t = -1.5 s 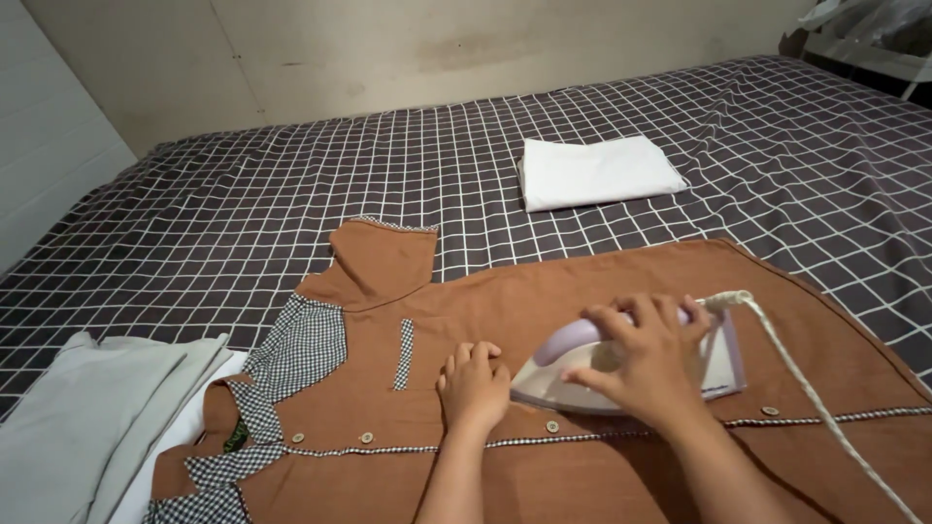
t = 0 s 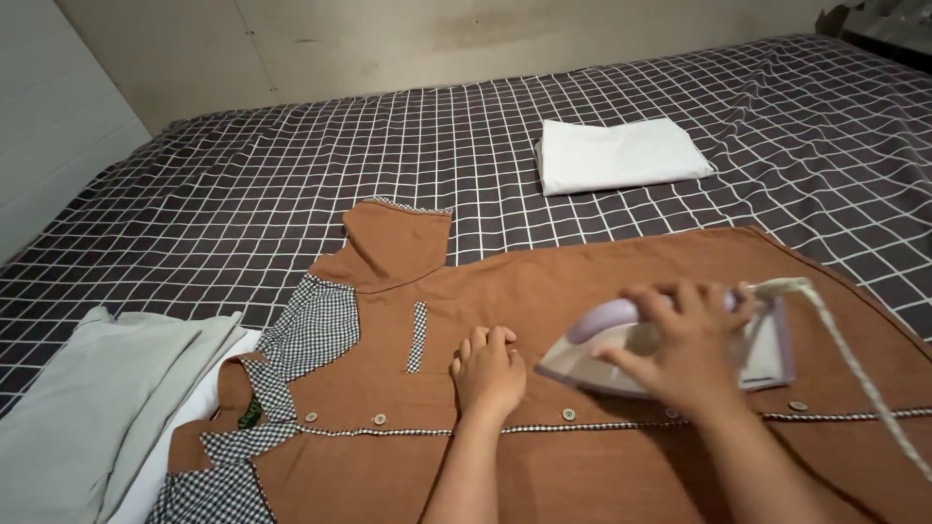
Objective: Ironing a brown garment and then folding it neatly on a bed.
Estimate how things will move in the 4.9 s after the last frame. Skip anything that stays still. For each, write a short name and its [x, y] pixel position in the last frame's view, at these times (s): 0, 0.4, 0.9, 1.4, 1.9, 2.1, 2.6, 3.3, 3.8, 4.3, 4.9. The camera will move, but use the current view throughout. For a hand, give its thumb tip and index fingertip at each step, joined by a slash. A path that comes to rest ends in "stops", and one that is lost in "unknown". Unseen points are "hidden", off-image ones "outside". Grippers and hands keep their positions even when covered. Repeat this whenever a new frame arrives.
white and lavender iron: [670, 349] [679, 346] [687, 342] [751, 333] [651, 337] [637, 294] [564, 287] [751, 259] [610, 305] [807, 335] [818, 337]
left hand: [512, 351]/[509, 337] [516, 353]/[511, 337] [520, 354]/[504, 327] [510, 351]/[482, 325] [508, 353]/[478, 329] [506, 355]/[477, 329] [501, 361]/[472, 332] stops
right hand: [594, 353]/[628, 298] [605, 349]/[637, 298] [617, 347]/[650, 293] [673, 328]/[709, 272] [586, 342]/[610, 295] [573, 287]/[598, 245] [509, 299]/[531, 252] [682, 254]/[721, 212] [561, 320]/[578, 268] [733, 328]/[777, 285] [744, 340]/[781, 288]

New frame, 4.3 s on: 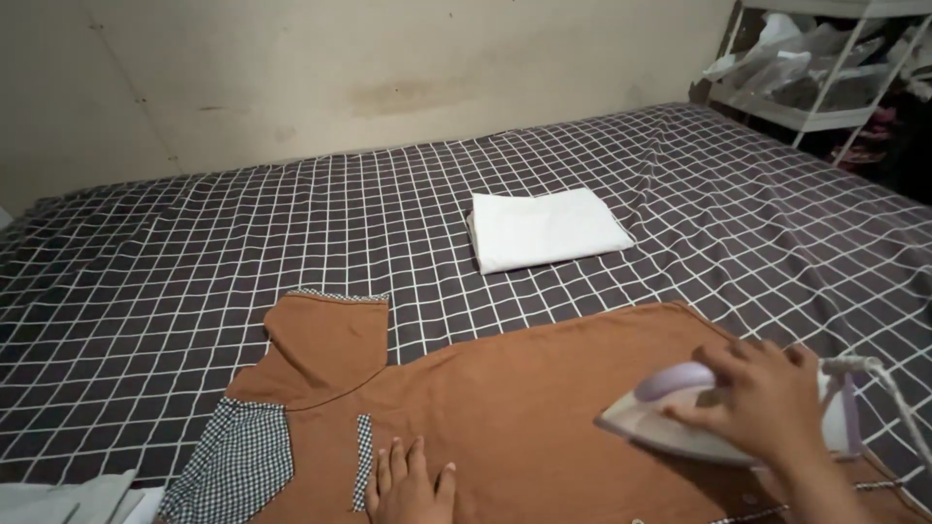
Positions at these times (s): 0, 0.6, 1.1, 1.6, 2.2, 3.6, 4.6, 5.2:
white and lavender iron: [731, 413] [741, 418] [654, 457] [757, 427] [697, 439] [639, 464] [647, 458] [650, 458]
right hand: [667, 412]/[698, 363] [679, 424]/[703, 370] [596, 479]/[611, 416] [685, 428]/[715, 379] [645, 462]/[657, 399] [582, 487]/[599, 421] [596, 481]/[604, 415] [600, 479]/[607, 416]

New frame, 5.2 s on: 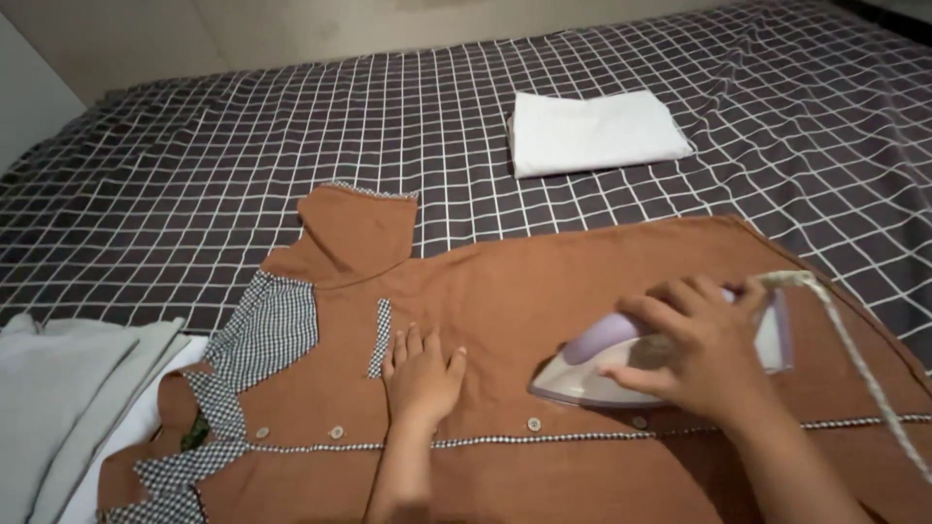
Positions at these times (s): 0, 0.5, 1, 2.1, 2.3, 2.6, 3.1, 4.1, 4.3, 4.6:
white and lavender iron: [664, 355] [738, 331] [656, 357] [715, 327] [789, 320] [704, 342] [698, 328] [521, 346] [459, 314] [447, 310]
left hand: [459, 353]/[430, 327] [461, 353]/[431, 324] [461, 353]/[431, 326] [459, 350]/[430, 322] [459, 350]/[429, 322] [458, 349]/[428, 323] [459, 349]/[428, 321] [300, 371]/[278, 346] [300, 370]/[270, 340] [300, 367]/[277, 335]
right hand: [607, 371]/[625, 311] [674, 341]/[703, 281] [609, 374]/[619, 313] [650, 328]/[670, 273] [720, 299]/[762, 247] [644, 346]/[662, 285] [639, 342]/[655, 271] [459, 356]/[474, 294] [402, 314]/[417, 265] [386, 309]/[413, 258]

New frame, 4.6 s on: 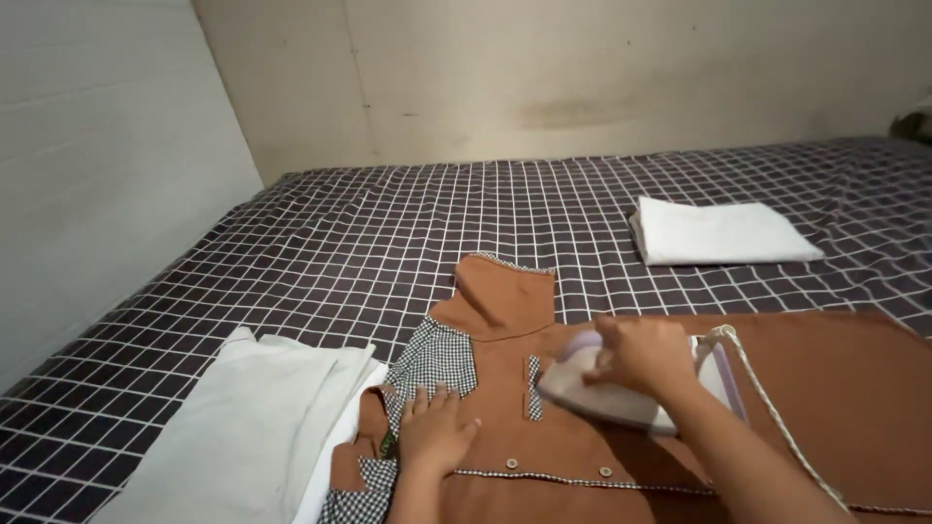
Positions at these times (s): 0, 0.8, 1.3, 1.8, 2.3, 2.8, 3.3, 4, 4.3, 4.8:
white and lavender iron: [641, 381] [585, 364] [570, 392] [545, 386] [525, 366] [547, 411] [522, 365] [546, 407] [533, 382] [546, 419]
left hand: [475, 421]/[452, 389] [473, 419]/[451, 388] [460, 399]/[446, 396] [460, 401]/[443, 390] [458, 413]/[439, 386] [449, 415]/[438, 389] [458, 420]/[440, 393] [453, 416]/[441, 391] [450, 416]/[437, 393] [445, 415]/[435, 388]
right hand: [582, 374]/[605, 332] [538, 363]/[563, 330] [533, 392]/[539, 347] [505, 384]/[524, 343] [486, 355]/[514, 329] [499, 412]/[529, 372] [480, 356]/[510, 329] [501, 406]/[529, 366] [487, 374]/[519, 343] [506, 419]/[535, 384]

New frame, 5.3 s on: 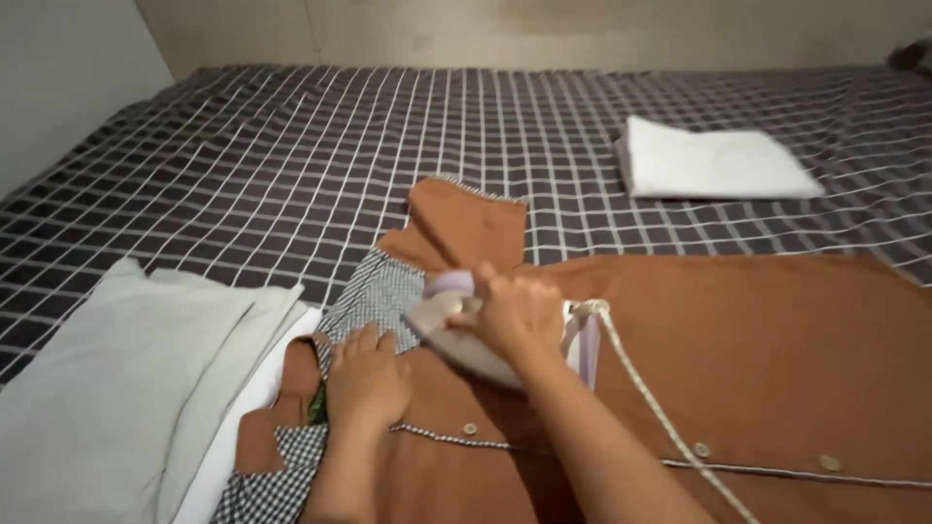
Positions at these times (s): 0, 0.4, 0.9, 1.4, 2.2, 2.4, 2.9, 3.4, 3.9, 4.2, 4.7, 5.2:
white and lavender iron: [501, 330] [488, 311] [488, 312] [496, 355] [489, 327] [489, 345] [499, 379] [472, 312] [630, 327] [889, 352] outside outside
left hand: [401, 363]/[386, 336] [402, 360]/[386, 333] [401, 359]/[385, 332] [393, 361]/[383, 333] [397, 360]/[382, 332] [395, 362]/[381, 332] [385, 365]/[379, 335] [399, 359]/[377, 329] [392, 362]/[373, 331] [390, 363]/[372, 334] [404, 369]/[399, 362] [529, 515]/[528, 472]
right hand: [448, 327]/[485, 292] [436, 299]/[474, 269] [434, 302]/[472, 269] [450, 356]/[485, 308] [434, 312]/[475, 280] [435, 330]/[471, 294] [444, 376]/[478, 330] [417, 295]/[457, 265] [563, 318]/[594, 280] [810, 306]/[867, 293] outside outside

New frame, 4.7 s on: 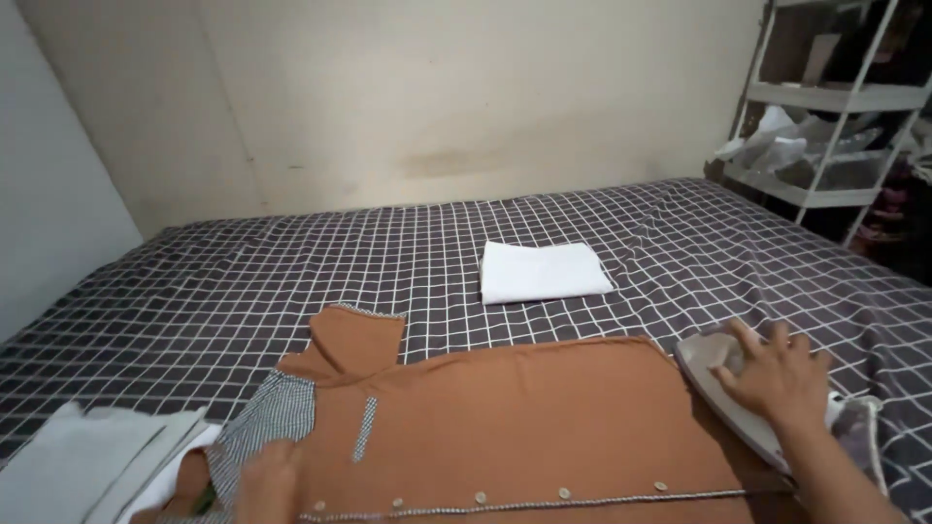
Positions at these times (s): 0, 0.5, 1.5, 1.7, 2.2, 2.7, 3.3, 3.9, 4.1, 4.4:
brown shirt with checkered trim: [481, 451] [481, 451] [472, 430] [468, 429] [465, 433] [478, 426] [477, 448] [491, 444] stops
left hand: [296, 458]/[293, 453] outside [265, 397]/[261, 391] [286, 361]/[277, 352] [300, 349]/[301, 351] [271, 399]/[286, 360] [340, 438]/[333, 428] [308, 480]/[320, 471] [293, 425]/[284, 422] [303, 405]/[288, 397]
right hand: [715, 364]/[741, 323] [736, 388]/[737, 328] [583, 334]/[590, 301] [464, 322]/[478, 299] [395, 323]/[397, 326] [456, 361]/[457, 337] [421, 422]/[419, 408] [425, 474]/[408, 451] [425, 439]/[423, 422] [428, 451]/[419, 423]

